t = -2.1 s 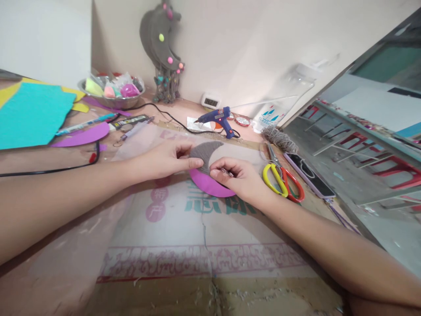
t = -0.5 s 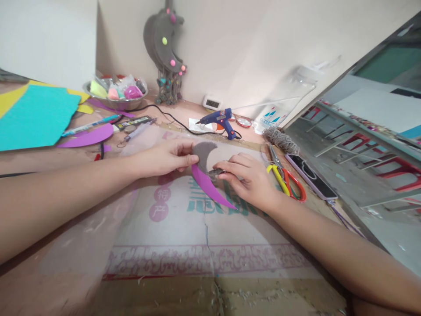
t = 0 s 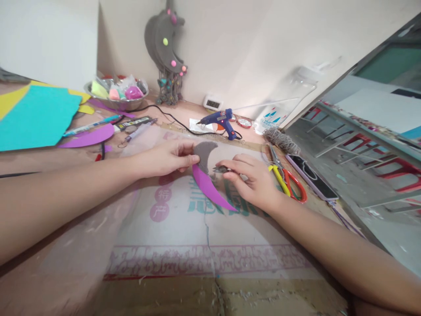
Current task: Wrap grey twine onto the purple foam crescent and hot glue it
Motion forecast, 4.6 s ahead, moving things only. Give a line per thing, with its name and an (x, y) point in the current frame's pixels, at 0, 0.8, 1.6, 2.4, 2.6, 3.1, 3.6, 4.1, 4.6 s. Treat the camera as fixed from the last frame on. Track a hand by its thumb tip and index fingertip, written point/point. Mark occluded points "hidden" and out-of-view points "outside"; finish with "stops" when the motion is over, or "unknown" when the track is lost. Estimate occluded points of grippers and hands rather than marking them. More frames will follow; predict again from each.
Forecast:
small thread snips: (225, 170) (220, 174) (219, 174) (222, 171) (223, 172) (220, 173) (224, 170) (228, 170) (238, 169)
right hand: (224, 174)/(217, 168) (220, 178)/(214, 168) (219, 178)/(214, 169) (221, 175)/(215, 168) (221, 175)/(215, 169) (220, 176)/(214, 169) (222, 173)/(216, 168) (220, 176)/(221, 170) (217, 167)/(216, 171)

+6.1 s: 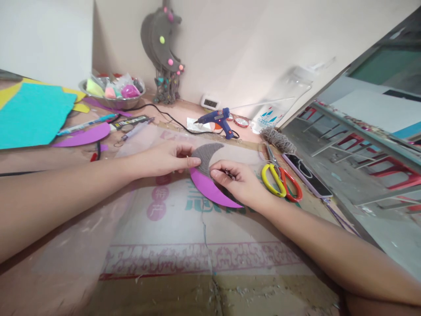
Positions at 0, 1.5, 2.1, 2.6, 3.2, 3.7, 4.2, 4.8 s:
small thread snips: (230, 176) (219, 174) (218, 174) (216, 175) (218, 173) (215, 176) (214, 176) (228, 160)
right hand: (210, 172)/(211, 180) (218, 176)/(209, 166) (216, 177)/(208, 167) (215, 178)/(207, 169) (216, 178)/(209, 168) (214, 180)/(207, 170) (214, 180)/(206, 172) (218, 162)/(215, 153)

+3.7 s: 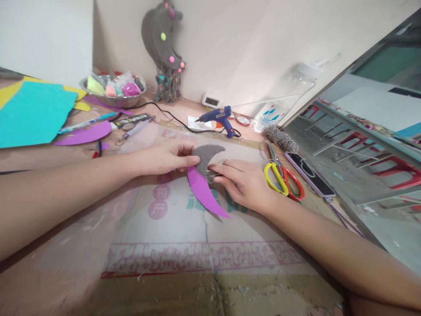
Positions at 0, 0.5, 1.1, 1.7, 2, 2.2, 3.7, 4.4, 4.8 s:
purple foam crescent partly wrapped in twine: (197, 176) (196, 176) (199, 168) (198, 164) (198, 160) (197, 160) (199, 143) stops
small thread snips: (217, 175) (215, 175) (230, 158) (238, 143) (249, 143) stops
blue hot glue gun: (219, 117) (219, 117) (219, 117) (219, 117) (219, 117) (219, 117) (219, 117) (234, 105) (257, 135)
left hand: (203, 160)/(193, 166) (203, 161)/(194, 167) (203, 154)/(195, 160) (203, 152)/(203, 154) (199, 147)/(197, 152) (198, 147)/(194, 151) (194, 144)/(197, 141) (199, 141)/(195, 142) (196, 139)/(196, 138)
right hand: (215, 179)/(208, 169) (215, 179)/(208, 170) (220, 161)/(216, 152) (237, 145)/(232, 136) (222, 172)/(208, 153) (226, 175)/(220, 183) (240, 133)/(240, 126) (228, 119)/(229, 121) (244, 145)/(237, 142)

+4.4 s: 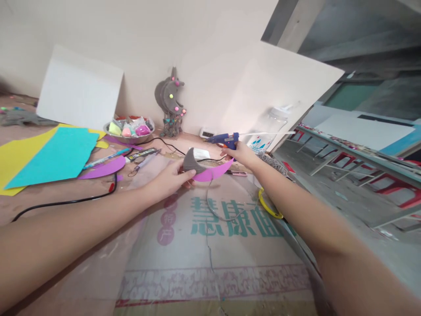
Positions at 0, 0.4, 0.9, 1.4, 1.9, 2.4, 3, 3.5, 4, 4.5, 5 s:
blue hot glue gun: (226, 140) (245, 165) (239, 176) (236, 176) (235, 176) (235, 176) (247, 168) (223, 139) (216, 147) stops
grey twine strand: (207, 224) (207, 224) (207, 224) (207, 224) (207, 224) (207, 224) (207, 224) (207, 224) (207, 224) (211, 196) (230, 184)
left hand: (199, 172)/(196, 172) (197, 170)/(196, 169) (195, 170)/(196, 166) (197, 170)/(197, 165) (196, 171)/(197, 162) (196, 170)/(197, 163) (195, 172)/(197, 167) (196, 174)/(196, 172) (196, 175)/(196, 174) (195, 170)/(193, 168) (195, 177)/(198, 173)
right hand: (222, 150)/(223, 152) (236, 174)/(231, 171) (229, 182)/(226, 186) (227, 183)/(226, 187) (226, 183)/(226, 189) (227, 182)/(227, 189) (236, 172)/(233, 176) (221, 146)/(222, 144) (220, 153)/(221, 153) (213, 178)/(221, 180) (230, 163)/(232, 160)

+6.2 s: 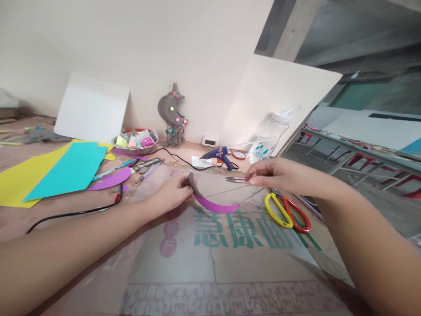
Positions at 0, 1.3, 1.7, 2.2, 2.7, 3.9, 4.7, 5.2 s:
small thread snips: (236, 180) (236, 180) (236, 180) (236, 180) (236, 180) (236, 180) (237, 167) (219, 193)
grey twine strand: (234, 190) (209, 200) (207, 198) (205, 199) (205, 208) (197, 208) stops
left hand: (191, 191)/(195, 191) (192, 187)/(186, 155) (199, 176)/(196, 194) (203, 182)/(192, 195) (205, 190)/(194, 199) (203, 187)/(195, 193) stops
right hand: (250, 180)/(246, 183) (211, 187)/(214, 194) (210, 187)/(214, 195) (211, 186)/(213, 194) (211, 186)/(212, 194) (238, 166)/(239, 164) (241, 170)/(236, 171) (220, 195)/(216, 185)

